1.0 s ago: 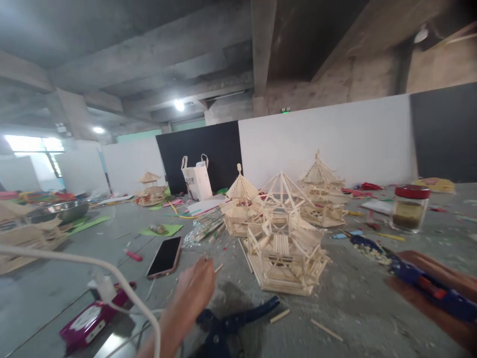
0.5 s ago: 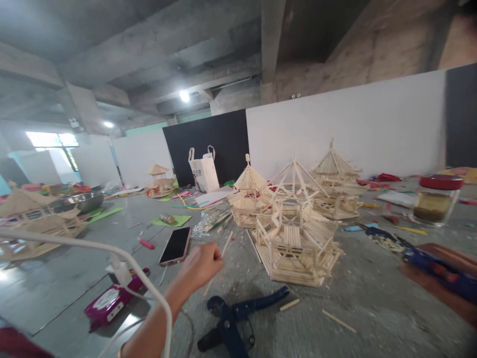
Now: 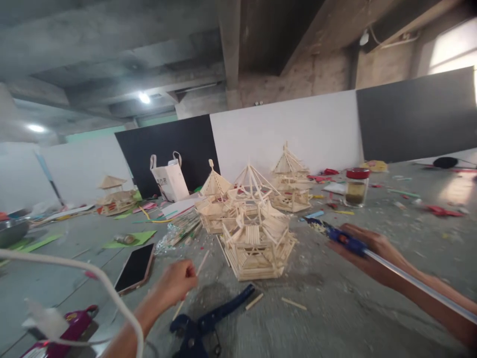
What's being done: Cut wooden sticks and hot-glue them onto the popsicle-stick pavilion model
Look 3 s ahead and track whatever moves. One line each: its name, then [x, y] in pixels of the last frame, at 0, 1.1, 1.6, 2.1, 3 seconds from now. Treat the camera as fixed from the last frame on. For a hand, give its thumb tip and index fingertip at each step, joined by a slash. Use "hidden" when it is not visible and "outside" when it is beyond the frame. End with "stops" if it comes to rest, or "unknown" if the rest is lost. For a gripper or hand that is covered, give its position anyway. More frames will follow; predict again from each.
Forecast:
blue hot glue gun: [344, 240] [334, 248] [334, 249] [335, 248] [334, 252]
long wooden stick: [192, 284] [232, 273] [236, 272] [219, 289] [183, 289]
left hand: [194, 280]/[194, 283] [241, 256]/[238, 270] [242, 254]/[241, 271] [226, 262]/[226, 277] [256, 310]/[257, 320]
right hand: [332, 246]/[340, 247] [324, 252]/[333, 255] [324, 255]/[330, 259] [325, 252]/[334, 254] [325, 256]/[328, 253]

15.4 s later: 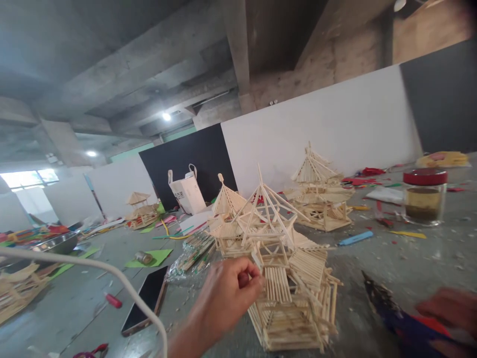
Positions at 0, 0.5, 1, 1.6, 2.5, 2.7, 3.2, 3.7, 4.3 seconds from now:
left hand: [259, 280]/[260, 289] [257, 278]/[255, 294] [254, 277]/[252, 296] [258, 275]/[263, 289] [259, 276]/[265, 287] stops

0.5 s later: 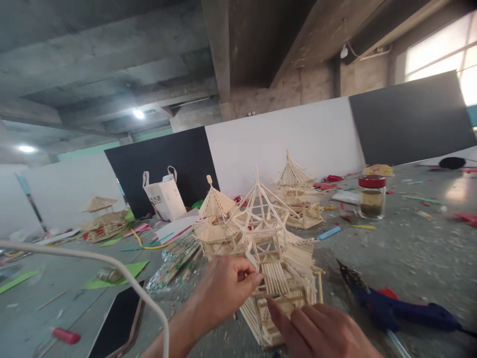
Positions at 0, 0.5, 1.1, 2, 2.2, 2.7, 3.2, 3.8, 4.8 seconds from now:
left hand: [259, 276]/[256, 293] [254, 276]/[253, 296] [258, 274]/[263, 288] [259, 274]/[264, 286] [260, 276]/[264, 284] [260, 276]/[264, 285] [261, 276]/[264, 285] [260, 274]/[263, 284] [258, 273]/[264, 278]
right hand: [294, 316]/[272, 303] [278, 303]/[266, 299] [278, 304]/[267, 301] [275, 304]/[265, 304] [275, 305]/[265, 305] [274, 309]/[269, 310] [274, 310]/[270, 310] [277, 311]/[264, 295] [278, 308]/[263, 289]

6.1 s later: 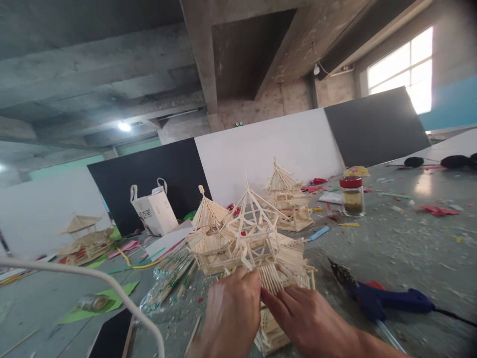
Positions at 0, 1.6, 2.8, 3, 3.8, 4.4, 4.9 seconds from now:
short wooden stick: [261, 280] [260, 281] [259, 284] [258, 292] hidden hidden hidden
left hand: [251, 283]/[258, 294] [254, 279]/[262, 289] [255, 276]/[261, 288] [230, 289]/[232, 301] outside outside outside

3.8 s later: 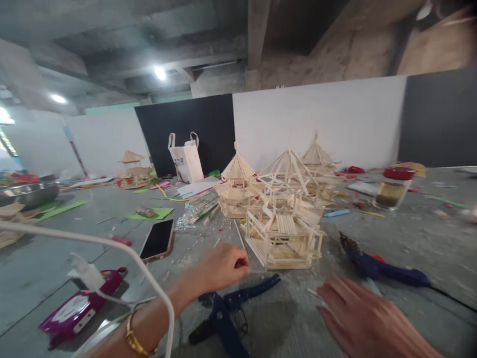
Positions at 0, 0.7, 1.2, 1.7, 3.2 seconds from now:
short wooden stick: [316, 294] [255, 273] [260, 271] [314, 267] [308, 256]
left hand: [248, 268]/[246, 271] [252, 268]/[252, 261] [266, 263]/[258, 278] [326, 263]/[315, 282] [309, 261]/[300, 245]
right hand: [330, 308]/[325, 316] [260, 286]/[259, 293] unknown

